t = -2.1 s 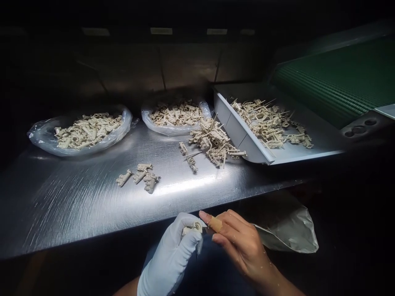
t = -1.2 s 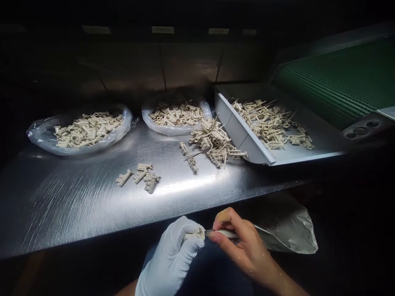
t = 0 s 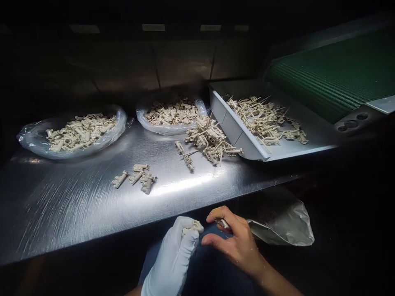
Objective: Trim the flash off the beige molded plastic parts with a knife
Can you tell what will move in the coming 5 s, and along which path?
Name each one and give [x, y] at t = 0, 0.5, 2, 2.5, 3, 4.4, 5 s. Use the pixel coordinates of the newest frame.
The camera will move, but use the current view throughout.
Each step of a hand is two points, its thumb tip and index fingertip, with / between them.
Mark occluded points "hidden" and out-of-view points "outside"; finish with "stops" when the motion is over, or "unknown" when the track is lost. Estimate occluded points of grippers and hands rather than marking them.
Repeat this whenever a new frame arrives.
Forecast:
trimming knife with white handle: [223, 223] [226, 221] [207, 224] [207, 224] [206, 227] [207, 226] [210, 232]
beige molded plastic part: [193, 228] [198, 228] [190, 226] [191, 227] [192, 229] [192, 230] [195, 236]
left hand: [192, 224]/[198, 237] [203, 226]/[200, 241] [194, 225]/[198, 233] [196, 226]/[198, 234] [198, 226]/[200, 240] [194, 225]/[202, 245] [196, 227]/[196, 247]
right hand: [200, 240]/[206, 223] [209, 220]/[208, 213] [204, 227]/[196, 203] [204, 227]/[196, 204] [205, 232]/[195, 206] [209, 222]/[209, 228] [208, 230]/[208, 238]

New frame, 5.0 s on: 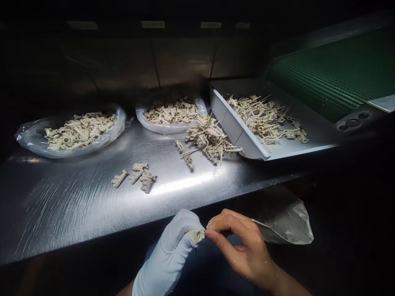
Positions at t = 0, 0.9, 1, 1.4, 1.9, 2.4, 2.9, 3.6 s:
trimming knife with white handle: [211, 231] [252, 215] [254, 216] [220, 211] [234, 223] [233, 223] [230, 226] [218, 105]
beige molded plastic part: [197, 236] [193, 225] [193, 225] [193, 227] [198, 226] [200, 225] [202, 226] [171, 92]
left hand: [196, 226]/[197, 246] [198, 223]/[194, 231] [198, 224]/[195, 234] [202, 226]/[195, 234] [200, 227]/[191, 214] [204, 229]/[194, 219] [193, 217]/[200, 227] [165, 196]/[163, 215]
right hand: [209, 229]/[209, 238] [233, 221]/[209, 213] [228, 225]/[208, 215] [208, 227]/[203, 207] [203, 228]/[204, 221] [205, 228]/[204, 222] [200, 230]/[200, 224] [199, 104]/[193, 106]

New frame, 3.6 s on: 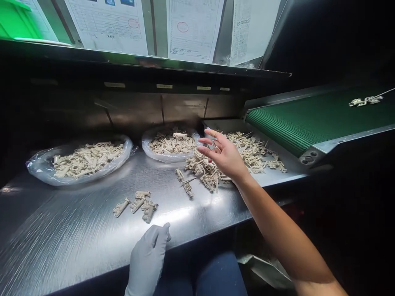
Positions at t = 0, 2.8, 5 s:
beige molded plastic part: [188, 190] [224, 284] [216, 255]
beige plastic runner stem: [188, 181] [217, 255] hidden
left hand: [169, 223]/[166, 246] [222, 264]/[221, 274] [222, 252]/[221, 276]
right hand: [200, 146]/[195, 145] [229, 257]/[226, 273] [221, 257]/[212, 232]

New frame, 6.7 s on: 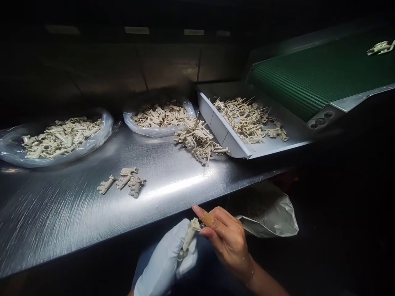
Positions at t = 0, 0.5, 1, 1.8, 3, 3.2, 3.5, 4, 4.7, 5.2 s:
trimming knife with white handle: [204, 224] [203, 226] [201, 218] [211, 231] [206, 230] [206, 231] [209, 228] [209, 228] [238, 215] [238, 215]
left hand: [200, 232]/[205, 238] [199, 233]/[188, 253] unknown
right hand: [201, 231]/[193, 206] [199, 230]/[189, 211] [203, 222]/[194, 207] [201, 230]/[204, 231] [200, 233]/[206, 230] [200, 233]/[205, 231] [198, 229]/[202, 229] [200, 228]/[203, 228] [220, 222]/[204, 225] [214, 226]/[203, 228]

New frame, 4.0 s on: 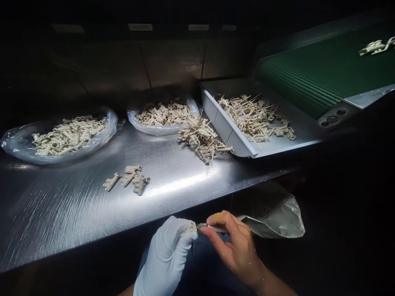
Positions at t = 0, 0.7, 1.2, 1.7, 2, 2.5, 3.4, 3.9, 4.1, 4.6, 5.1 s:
trimming knife with white handle: [213, 228] [243, 215] [244, 216] [237, 213] [240, 212] [212, 215] [205, 224] hidden hidden hidden [240, 220]
left hand: [189, 229]/[195, 237] [193, 224]/[193, 242] [196, 227]/[193, 245] [195, 225]/[193, 244] [194, 223]/[193, 242] unknown
right hand: [204, 227]/[207, 227] [225, 221]/[208, 224] [218, 226]/[207, 227] [224, 224]/[205, 222] [218, 219]/[206, 211] [205, 220]/[196, 204] [202, 228]/[195, 208] [202, 232]/[194, 209] [202, 233]/[193, 211] [204, 230]/[193, 216] [208, 224]/[198, 207]

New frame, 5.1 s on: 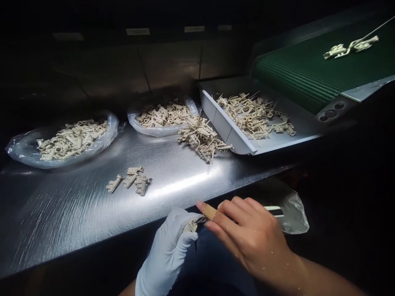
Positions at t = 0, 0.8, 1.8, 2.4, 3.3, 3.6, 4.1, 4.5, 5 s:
trimming knife with white handle: [241, 215] [251, 223] [205, 234] [237, 237] [226, 229] [201, 238] [198, 215] hidden hidden
beige molded plastic part: [190, 228] [189, 232] [189, 239] [189, 226] [168, 196] [149, 159] stops
beige molded plastic part: hidden hidden hidden hidden hidden hidden [186, 215] [191, 221] [189, 220]
left hand: [193, 228]/[203, 230] [186, 230]/[197, 231] [195, 235]/[200, 250] [190, 229]/[199, 220] [167, 198]/[171, 187] [180, 210]/[183, 189] [188, 208]/[195, 234] [200, 214]/[203, 224] [194, 207]/[195, 237]
right hand: [209, 221]/[199, 204] [209, 221]/[218, 237] [206, 228]/[208, 236] [211, 221]/[211, 225] [213, 220]/[207, 223] [189, 235]/[182, 228] [201, 222]/[189, 206] [193, 234]/[186, 201] [192, 232]/[186, 202]

